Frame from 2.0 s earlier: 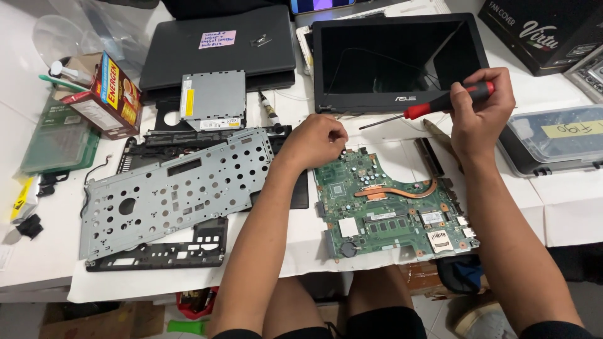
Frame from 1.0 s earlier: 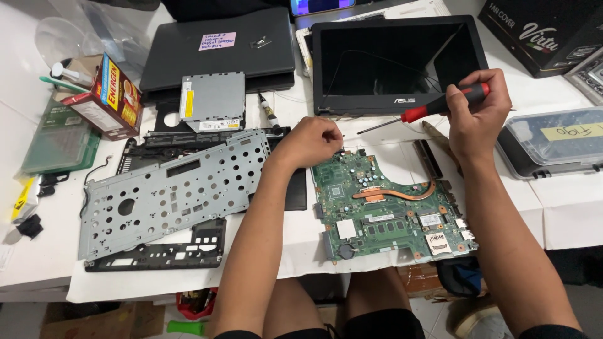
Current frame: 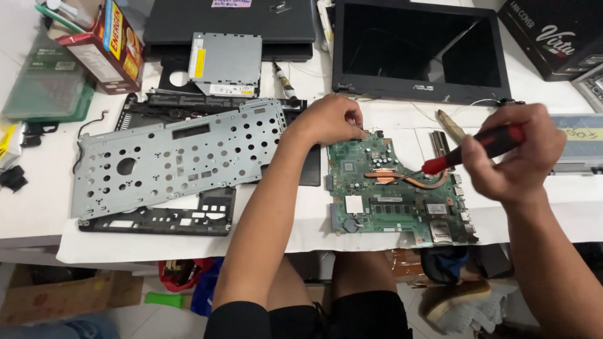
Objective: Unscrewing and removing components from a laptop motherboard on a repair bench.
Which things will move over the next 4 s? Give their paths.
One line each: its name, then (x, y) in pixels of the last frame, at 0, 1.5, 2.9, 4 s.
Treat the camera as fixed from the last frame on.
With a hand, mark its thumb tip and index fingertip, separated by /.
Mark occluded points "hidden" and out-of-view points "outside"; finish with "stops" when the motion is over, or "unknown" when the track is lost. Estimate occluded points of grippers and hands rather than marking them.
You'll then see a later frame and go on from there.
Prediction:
red and black screwdriver: (447, 161) (425, 158) (395, 162) (403, 153)
right hand: (470, 136)/(493, 125) (438, 136)/(461, 126) (399, 124)/(425, 140) (394, 136)/(413, 110)

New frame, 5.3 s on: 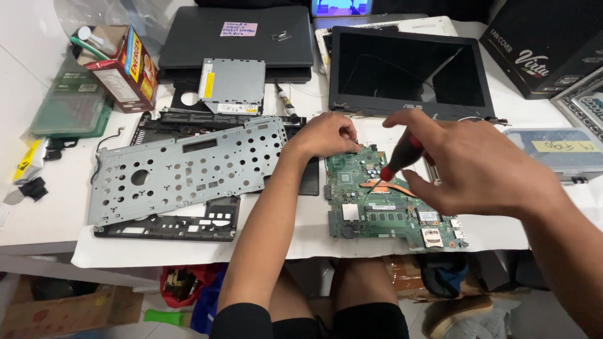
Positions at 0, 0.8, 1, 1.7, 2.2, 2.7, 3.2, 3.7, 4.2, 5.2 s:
left hand: (359, 151)/(354, 146) (370, 159)/(374, 152) (376, 196)/(383, 184) (368, 191)/(366, 194) stops
right hand: (411, 179)/(388, 125) (377, 173)/(411, 148) (399, 170)/(400, 138) (399, 141)/(399, 123) (385, 149)/(396, 127) (378, 145)/(413, 143) (396, 161)/(388, 137) (380, 145)/(401, 142) (386, 162)/(386, 132) (396, 147)/(403, 137)

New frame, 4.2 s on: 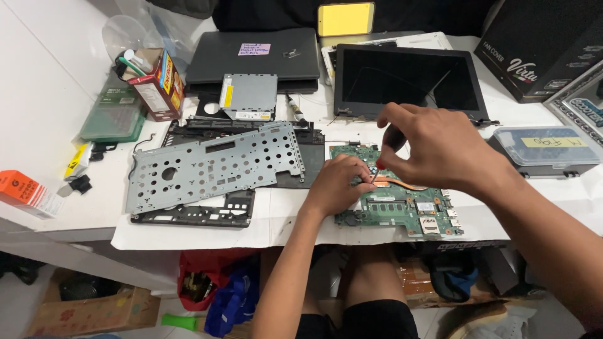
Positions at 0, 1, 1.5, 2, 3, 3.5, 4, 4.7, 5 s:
red and black screwdriver: (383, 160) (388, 160) (384, 161) (387, 155) (385, 160) (391, 159) (392, 157) (409, 149) (405, 152)
left hand: (375, 186)/(366, 189) (372, 188)/(368, 189) (372, 189)/(372, 187) (372, 189)/(371, 187) (367, 190)/(368, 185) (363, 185)/(371, 184) (367, 186)/(371, 183) (364, 183)/(371, 177) (365, 183)/(370, 177)
right hand: (381, 152)/(381, 127) (389, 140)/(395, 132) (381, 145)/(390, 135) (381, 149)/(390, 137) (386, 159)/(385, 131) (390, 144)/(401, 135) (397, 147)/(398, 123) (424, 131)/(426, 117) (417, 135)/(420, 121)

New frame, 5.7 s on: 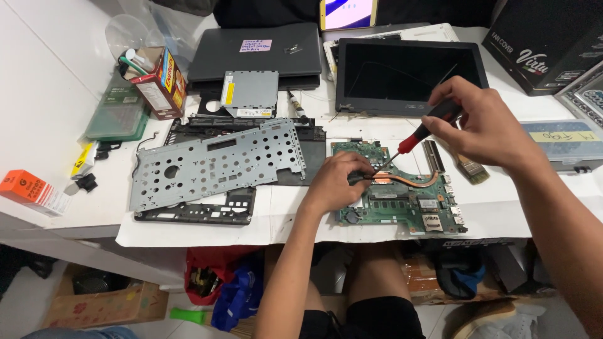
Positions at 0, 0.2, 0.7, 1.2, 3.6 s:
red and black screwdriver: (412, 141) (415, 141) (431, 128) (435, 139) (428, 133)
left hand: (370, 183)/(374, 175) (376, 181)/(374, 176) (367, 167)/(364, 167) (347, 132)/(346, 132) (340, 77)/(328, 89)
right hand: (426, 122)/(430, 108) (430, 120)/(435, 106) (456, 116)/(469, 110) (455, 137)/(471, 135) (450, 122)/(463, 125)

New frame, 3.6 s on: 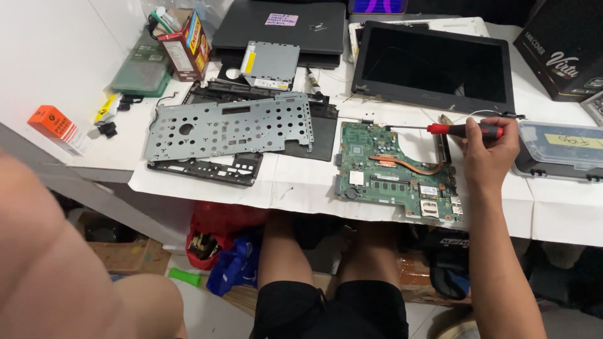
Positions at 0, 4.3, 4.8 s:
red and black screwdriver: (446, 129) (437, 140) (440, 136)
right hand: (470, 120)/(483, 125) (459, 131)/(471, 133) (462, 128)/(473, 129)

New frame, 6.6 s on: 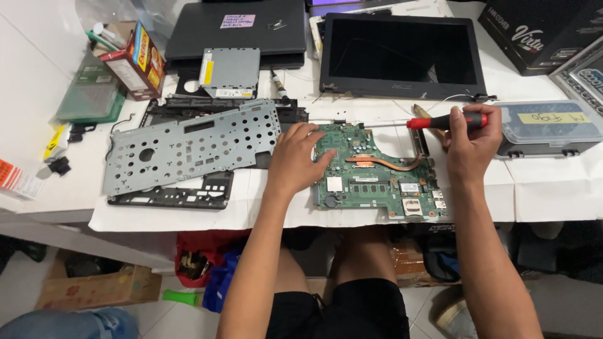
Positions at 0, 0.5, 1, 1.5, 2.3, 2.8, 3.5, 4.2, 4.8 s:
red and black screwdriver: (427, 123) (433, 128) (433, 132) (410, 134) (389, 129) (364, 124) (360, 124) (371, 126) (367, 122)
left hand: (333, 151)/(323, 133) (329, 161)/(333, 152) (353, 160)/(347, 159) (345, 162)/(345, 159) (348, 163)/(349, 157) (347, 162)/(348, 157) (346, 161)/(348, 155) (353, 157)/(349, 155) (358, 155)/(350, 154)
right hand: (455, 108)/(465, 112) (467, 105)/(473, 111) (468, 108)/(472, 113) (442, 108)/(453, 105) (403, 103)/(419, 93) (367, 85)/(380, 94) (358, 101)/(362, 94) (378, 101)/(381, 93) (376, 105)/(366, 76)

